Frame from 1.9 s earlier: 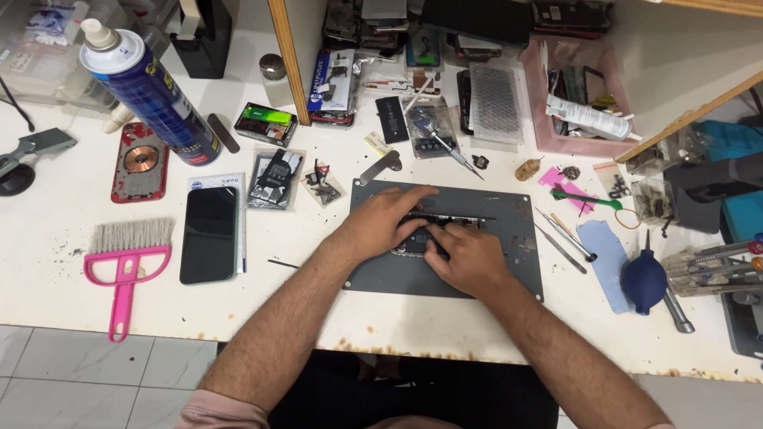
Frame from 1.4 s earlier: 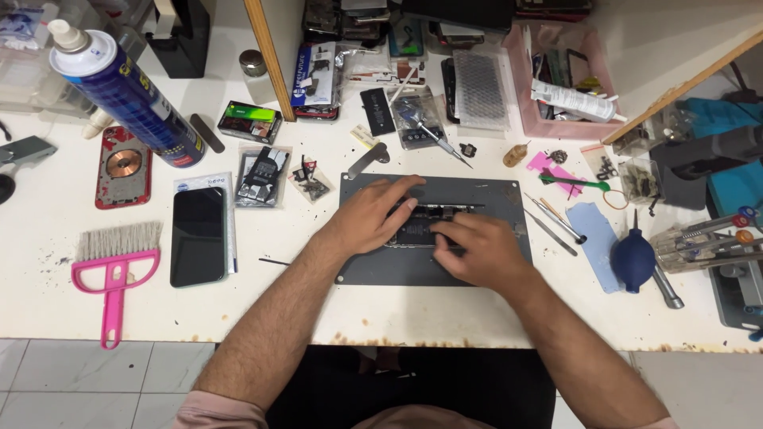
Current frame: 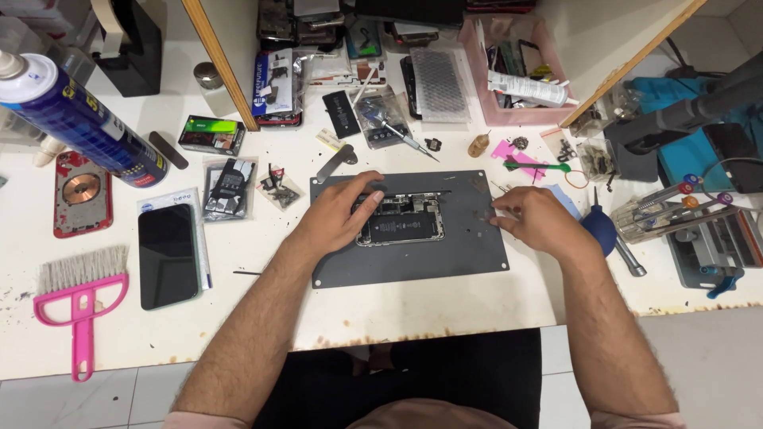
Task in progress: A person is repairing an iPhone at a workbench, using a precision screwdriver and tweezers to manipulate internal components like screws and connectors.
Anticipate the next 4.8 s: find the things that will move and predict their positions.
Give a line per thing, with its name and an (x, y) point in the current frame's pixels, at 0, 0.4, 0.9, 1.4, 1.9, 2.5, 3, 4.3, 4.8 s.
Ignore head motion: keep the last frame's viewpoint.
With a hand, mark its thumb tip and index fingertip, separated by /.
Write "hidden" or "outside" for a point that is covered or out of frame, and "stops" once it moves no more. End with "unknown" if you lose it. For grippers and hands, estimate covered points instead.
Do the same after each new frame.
opened iPhone with hinged screen: (402, 220) (401, 220) (397, 220) (390, 221) stops
small metal connector bracket: (486, 217) (483, 217) (451, 214) (419, 211) (385, 208) (383, 210) (384, 209) hidden hidden
left hand: (378, 191)/(382, 176) (378, 192)/(382, 176) (376, 192)/(383, 176) (375, 206)/(384, 177) (367, 210)/(383, 175) (368, 210)/(382, 173) (361, 212)/(380, 174) stops
right hand: (499, 223)/(492, 206) (493, 226)/(489, 219) (472, 217)/(469, 212) (396, 217)/(402, 211) (398, 217)/(397, 211) (396, 218)/(392, 211) (394, 216)/(393, 210) (388, 214)/(393, 210) (388, 227)/(390, 213)

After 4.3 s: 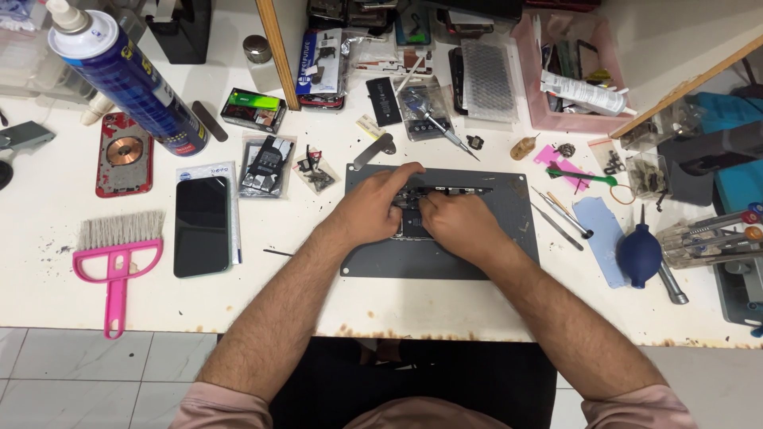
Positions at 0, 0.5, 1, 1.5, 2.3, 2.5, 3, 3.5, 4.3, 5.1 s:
right hand: (423, 210)/(428, 206) (423, 223)/(426, 209) (414, 229)/(422, 202) (417, 227)/(421, 204) (437, 226)/(433, 210) (435, 222)/(431, 211) (435, 214)/(434, 205) (434, 210)/(434, 204) (437, 214)/(424, 206) (441, 216)/(426, 207)

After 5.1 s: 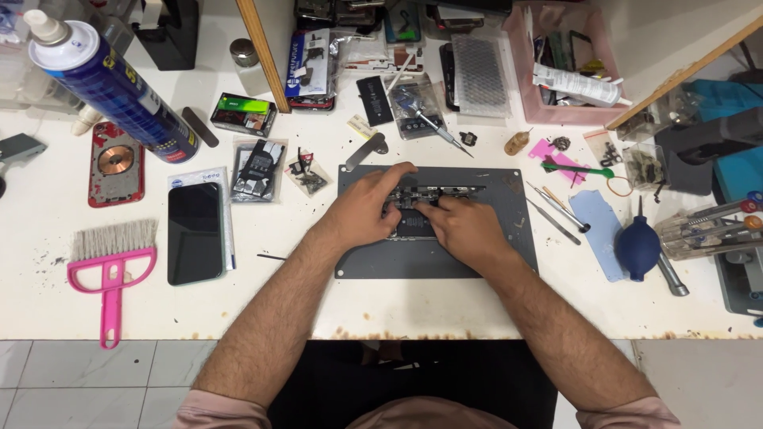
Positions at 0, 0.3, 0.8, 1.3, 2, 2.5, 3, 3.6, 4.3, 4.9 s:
silver precision screwdriver: (444, 133) (444, 133) (443, 133) (471, 126) (609, 206) (592, 217) (590, 222) (581, 223) stops
left hand: (390, 206)/(415, 166) (390, 207)/(414, 165) (404, 201)/(416, 172) (403, 182)/(417, 174) stops
right hand: (435, 215)/(420, 206) (474, 226)/(463, 223) (464, 144)/(460, 135) (464, 132)/(461, 117) (573, 210)/(660, 188) (557, 227)/(638, 200) (554, 232)/(628, 207) (551, 232)/(618, 206) stops

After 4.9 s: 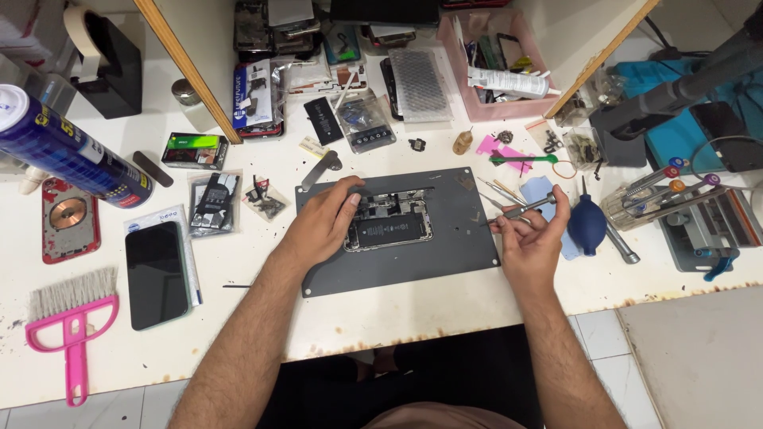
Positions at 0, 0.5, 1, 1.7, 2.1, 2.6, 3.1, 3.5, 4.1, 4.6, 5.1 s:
silver precision screwdriver: (525, 209) (524, 208) (523, 208) (402, 190) (394, 193) (373, 197) (374, 197) (371, 198) (367, 198) (368, 198) (382, 189)
opened iPhone with hinged screen: (389, 222) (388, 220) (387, 221) (379, 223) (376, 223) stops
left hand: (354, 192)/(364, 183) (354, 192)/(364, 183) (352, 195)/(363, 187) (352, 192)/(363, 184) (347, 217)/(361, 178) stops
right hand: (504, 221)/(558, 190) (504, 221)/(558, 189) (504, 222)/(557, 190) (397, 208)/(416, 159) (387, 209)/(406, 162) (377, 211)/(383, 174) (377, 210)/(385, 170) (377, 211)/(383, 171) (372, 208)/(367, 177) (371, 204)/(364, 178) (382, 205)/(391, 163)

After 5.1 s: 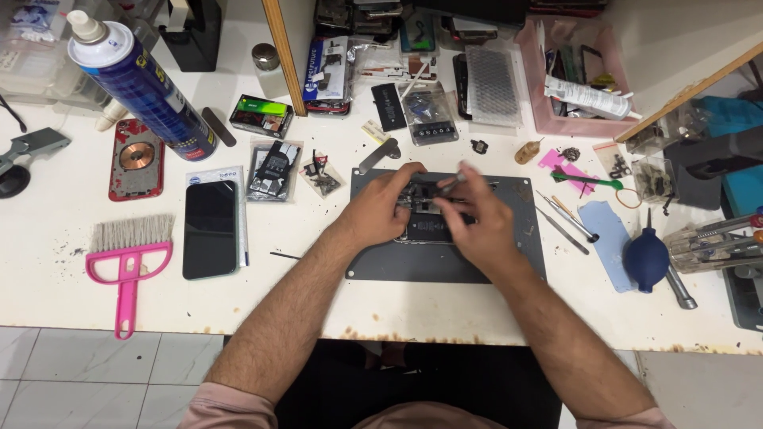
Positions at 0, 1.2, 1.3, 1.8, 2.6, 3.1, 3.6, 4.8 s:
silver precision screwdriver: (447, 185) (462, 195) (462, 195) (482, 192) (462, 197) (511, 187) (588, 225) (583, 231)
opened iPhone with hinged screen: (429, 220) (433, 218) (433, 218) (436, 217) (435, 217) (439, 218) (445, 217) (449, 217)
left hand: (400, 206)/(426, 167) (402, 206)/(427, 166) (402, 206)/(427, 167) (403, 205)/(428, 167) (404, 205)/(427, 167) (410, 202)/(427, 168) (416, 179)/(420, 179) (424, 177)/(420, 186)
right hand: (442, 201)/(464, 161) (460, 210)/(480, 173) (458, 211)/(480, 175) (471, 207)/(506, 168) (459, 210)/(481, 174) (493, 200)/(550, 160) (559, 236)/(640, 210) (555, 241)/(626, 214)

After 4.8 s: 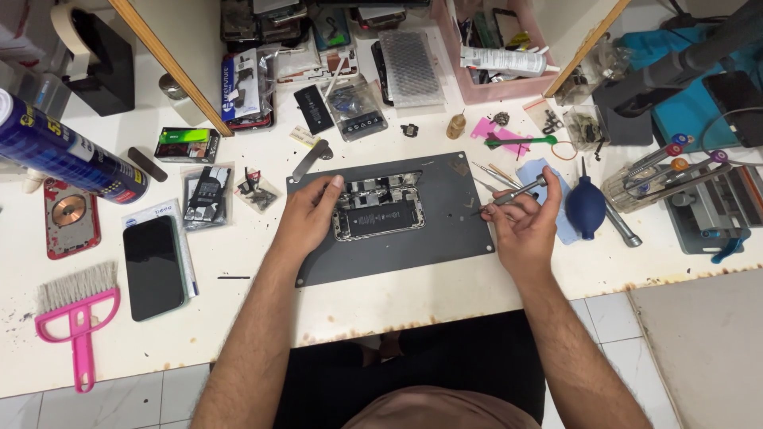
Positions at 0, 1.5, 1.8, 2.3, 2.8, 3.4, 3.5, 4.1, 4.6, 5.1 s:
silver precision screwdriver: (514, 194) (502, 200) (502, 200) (487, 207) (487, 207) (437, 181) (406, 176) (388, 177) (380, 180) (358, 174)
opened iPhone with hinged screen: (378, 209) (377, 209) (377, 209) (378, 208) (378, 209) (374, 208) (371, 209) (365, 211) stops
right hand: (492, 209)/(548, 170) (488, 214)/(530, 179) (488, 214)/(528, 180) (483, 218)/(501, 193) (483, 218)/(504, 192) (422, 202)/(465, 147) (398, 195)/(422, 140) (389, 196)/(401, 151) (382, 196)/(389, 152) (362, 188)/(363, 143)

